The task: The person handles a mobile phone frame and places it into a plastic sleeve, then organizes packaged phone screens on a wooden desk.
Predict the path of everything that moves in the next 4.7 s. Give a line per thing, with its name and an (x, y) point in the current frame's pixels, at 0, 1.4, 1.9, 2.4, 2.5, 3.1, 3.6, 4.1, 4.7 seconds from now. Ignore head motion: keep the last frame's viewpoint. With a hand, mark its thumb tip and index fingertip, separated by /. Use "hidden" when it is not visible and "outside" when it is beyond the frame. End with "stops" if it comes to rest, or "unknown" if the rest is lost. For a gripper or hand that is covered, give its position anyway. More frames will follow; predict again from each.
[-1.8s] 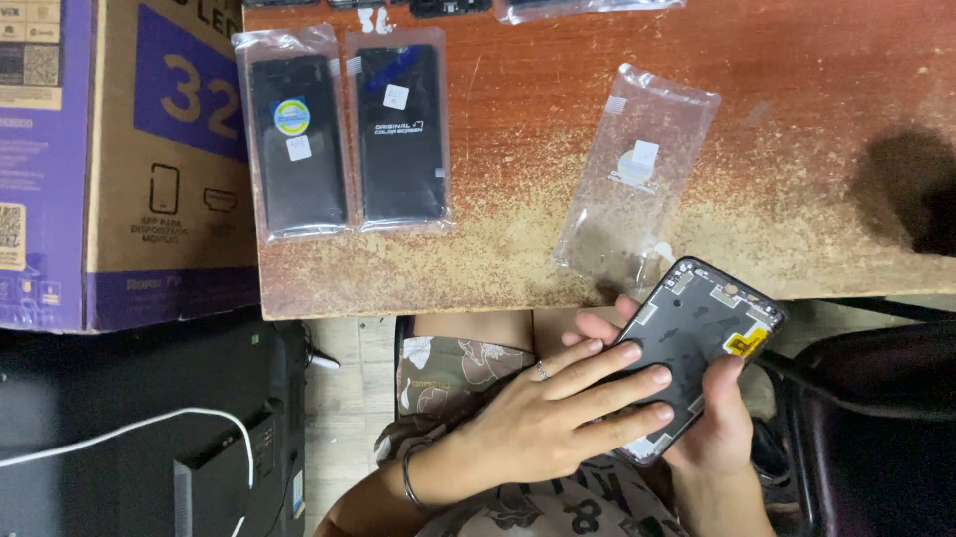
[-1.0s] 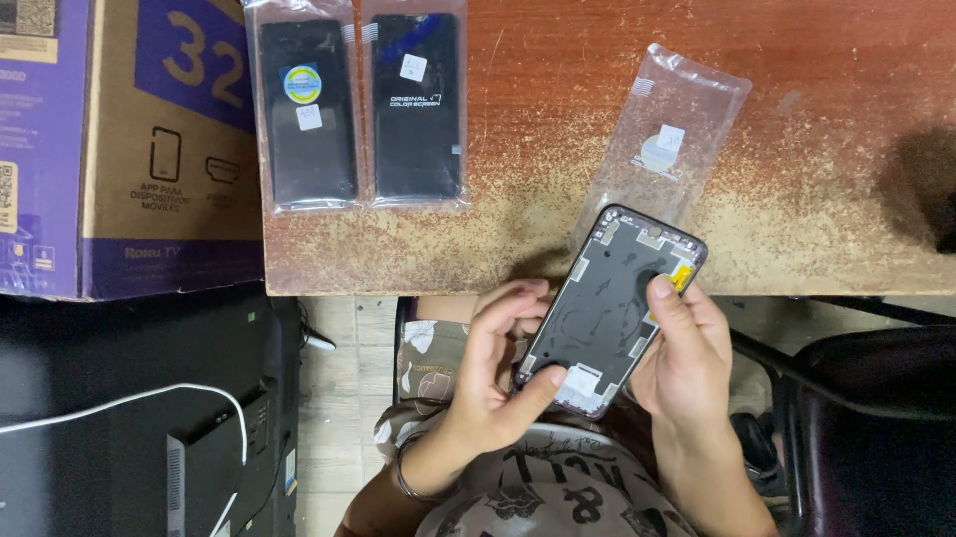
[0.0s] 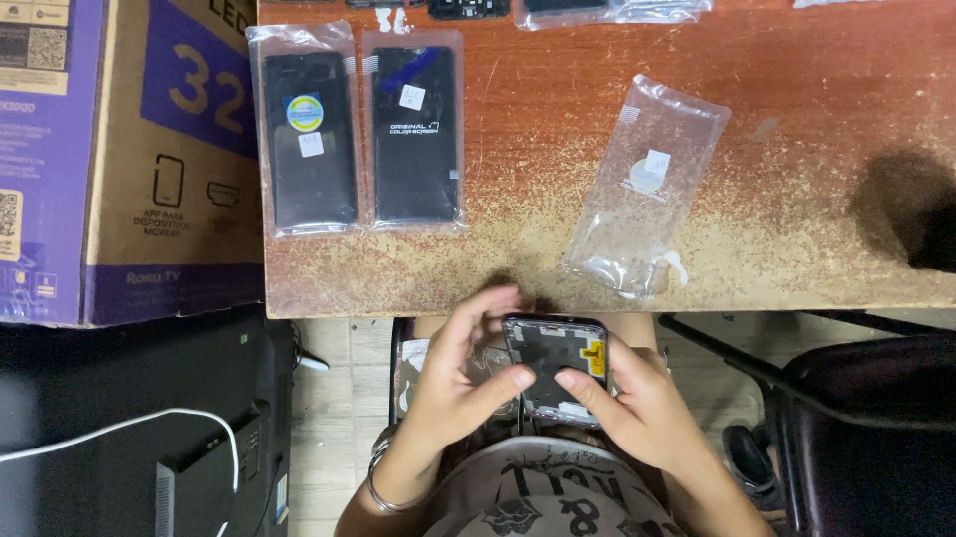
phone screen frame with yellow flex cable: (556, 370) (888, 195) (831, 221) (694, 244) (670, 258) (551, 369) (527, 372) (496, 149) (502, 145)
clear plastic sleeve with square sticker and white print: (647, 186) (596, 315) (566, 317) (561, 354) (564, 362) (550, 375) (526, 369) (495, 141) (502, 136)
left hand: (531, 371)/(514, 291) (500, 346)/(511, 343) (476, 339)/(487, 338) (533, 387)/(533, 346) (542, 388)/(553, 351) (541, 412)/(547, 359) (519, 389)/(521, 333) (489, 277)/(483, 228) (545, 276)/(511, 205)
right hand: (565, 377)/(561, 346) outside (866, 238)/(930, 198) (716, 232)/(774, 211) (686, 251)/(769, 200) (595, 312)/(608, 287) (554, 336)/(557, 320) (490, 62)/(502, 25) (568, 47)/outside

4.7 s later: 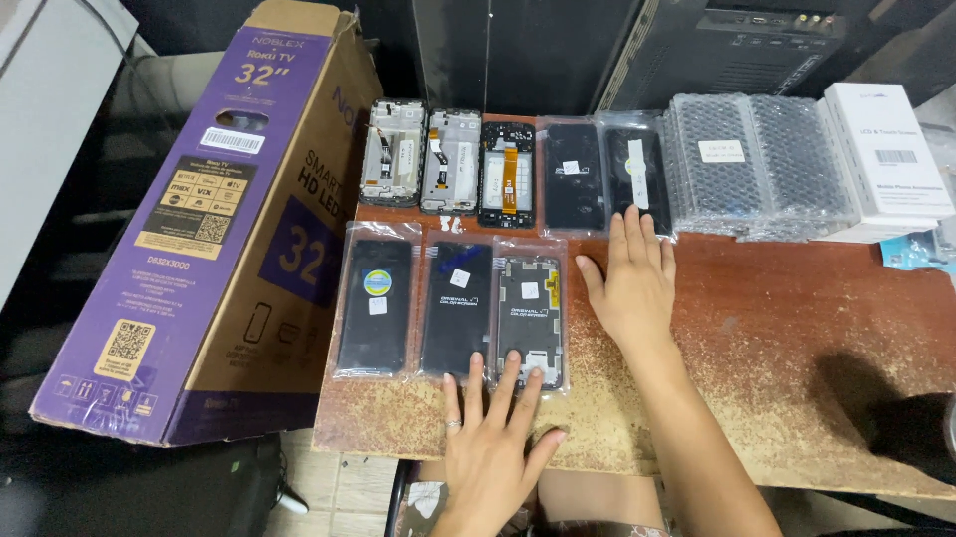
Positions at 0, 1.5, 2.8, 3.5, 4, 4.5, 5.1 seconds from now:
black phone screen frame with pink pad: (635, 176) (592, 521) outside (754, 486) (732, 488) (668, 488) (570, 503)
clear plastic sleeve with long white label: (636, 173) (590, 522) (634, 532) (538, 408) (570, 412) (615, 393) (615, 393)
left hand: (564, 431)/(539, 370) outside outside/(638, 536) (480, 452)/(475, 412) (509, 459)/(509, 419) (548, 471)/(551, 424) (541, 528)/(549, 458)
right hand: (581, 257)/(619, 215) (638, 509)/(636, 485) outside/(613, 534) (806, 536)/(801, 497) (792, 532)/(791, 500) outside/(741, 504) outside

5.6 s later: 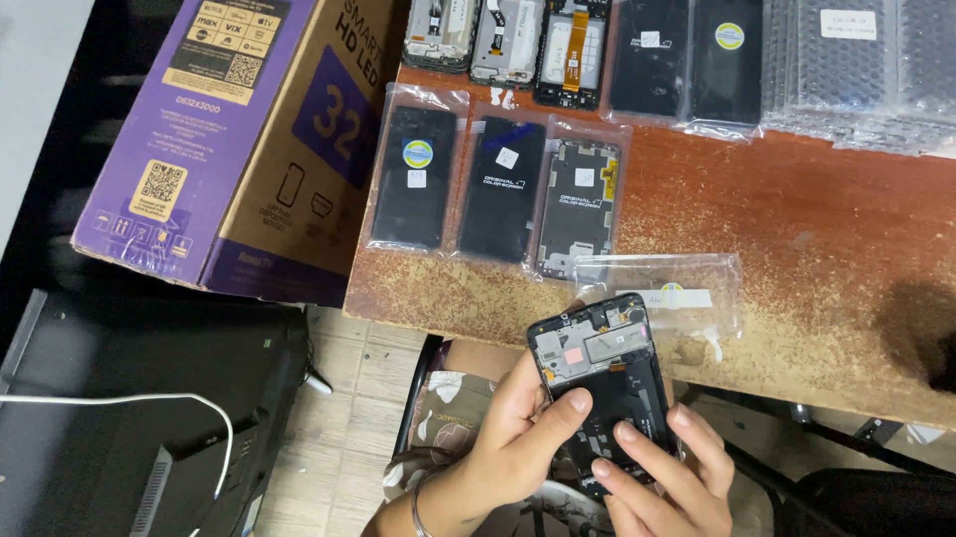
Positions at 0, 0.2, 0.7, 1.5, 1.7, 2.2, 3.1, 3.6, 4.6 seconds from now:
black phone screen frame with pink pad: (605, 391) (604, 392) (607, 409) (612, 410) (614, 413) (614, 420) (650, 423) (640, 428) (655, 481)
left hand: (583, 393)/(594, 333) (580, 393)/(593, 338) (601, 405)/(607, 356) (627, 388)/(609, 333) (628, 389)/(610, 335) (626, 399)/(614, 344) (626, 389)/(630, 338) (674, 376)/(665, 341) (605, 386)/(591, 408)
right hand: (620, 470)/(597, 467) (607, 483)/(593, 473) (591, 503)/(602, 496) (619, 467)/(629, 433) (621, 469)/(624, 440) (618, 473)/(628, 441) (651, 498)/(654, 459) (627, 473)/(636, 442) (682, 532)/(675, 487)

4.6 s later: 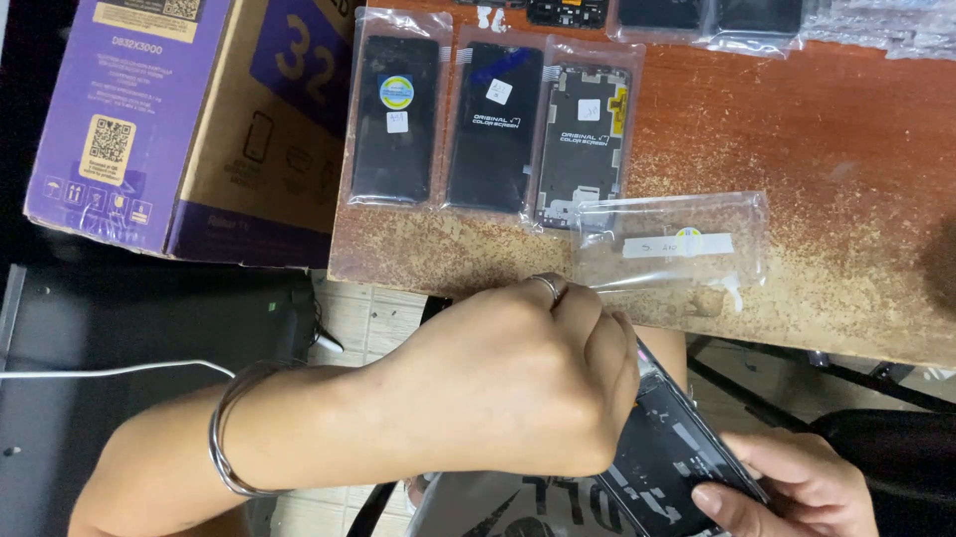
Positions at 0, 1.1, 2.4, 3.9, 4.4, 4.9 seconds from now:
black phone screen frame with pink pad: (665, 445) (661, 466) (653, 463) (644, 434) (699, 408) (745, 405)
left hand: (608, 348)/(592, 372) (549, 399)/(525, 416) (586, 379)/(560, 394) (617, 357)/(600, 332) (637, 370)/(666, 244) (669, 385)/(690, 313)
right hand: (694, 492)/(687, 446) (710, 503)/(704, 517) (704, 496)/(691, 511) (690, 474)/(657, 450) (749, 469)/(734, 424) (755, 460)/(764, 433)

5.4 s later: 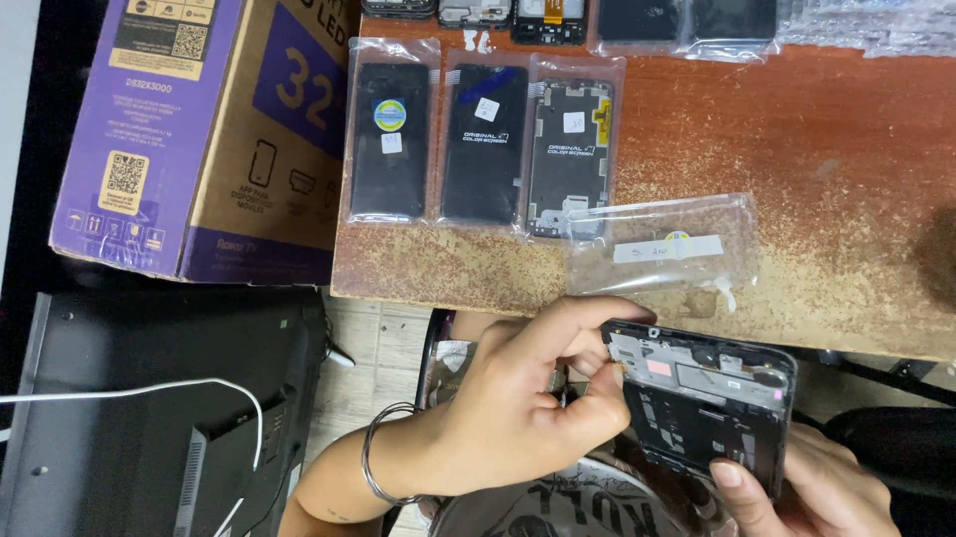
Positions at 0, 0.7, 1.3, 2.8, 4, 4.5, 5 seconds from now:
black phone screen frame with pink pad: (702, 406) (674, 377) (681, 358) (677, 385) (681, 388) (692, 376) (697, 349)
left hand: (610, 371)/(634, 316) (629, 344)/(622, 292) (628, 330)/(635, 250) (631, 344)/(636, 310) (637, 349)/(628, 327) (616, 317)/(668, 301) (662, 328)/(653, 262)
right hand: (720, 458)/(731, 429) (697, 438)/(699, 410) (698, 419)/(700, 383) (688, 443)/(695, 412) (689, 440)/(695, 408) (703, 430)/(710, 394) (696, 405)/(711, 353)

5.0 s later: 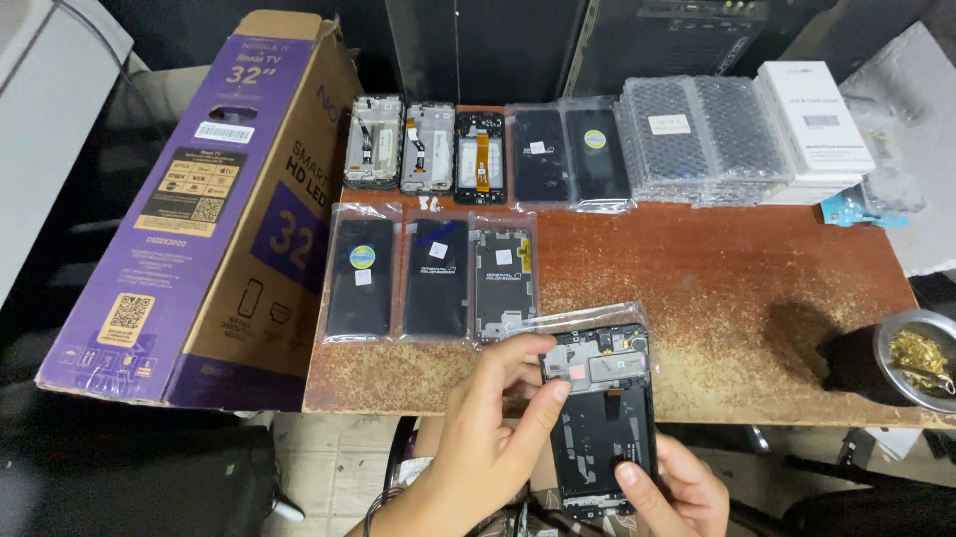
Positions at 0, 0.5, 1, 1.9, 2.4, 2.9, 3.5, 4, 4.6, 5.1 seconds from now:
black phone screen frame with pink pad: (600, 415) (607, 433) (610, 441) (606, 446) (609, 440) (610, 438) (603, 446) (597, 441) (591, 436) (587, 433)
left hand: (560, 391)/(548, 346) (573, 412)/(605, 375) (574, 420)/(607, 389) (574, 434)/(595, 400) (592, 433)/(604, 392) (602, 434)/(605, 383) (553, 406)/(557, 350) (550, 403)/(554, 348) (538, 381)/(545, 367) (479, 374)/(463, 353)
right hand: (618, 472)/(624, 426) (618, 495)/(626, 451) (620, 497)/(627, 461) (615, 497)/(621, 463) (616, 499)/(619, 461) (623, 500)/(634, 457) (627, 504)/(619, 468) (626, 501)/(617, 468) (612, 492)/(612, 458) (613, 478)/(610, 448)

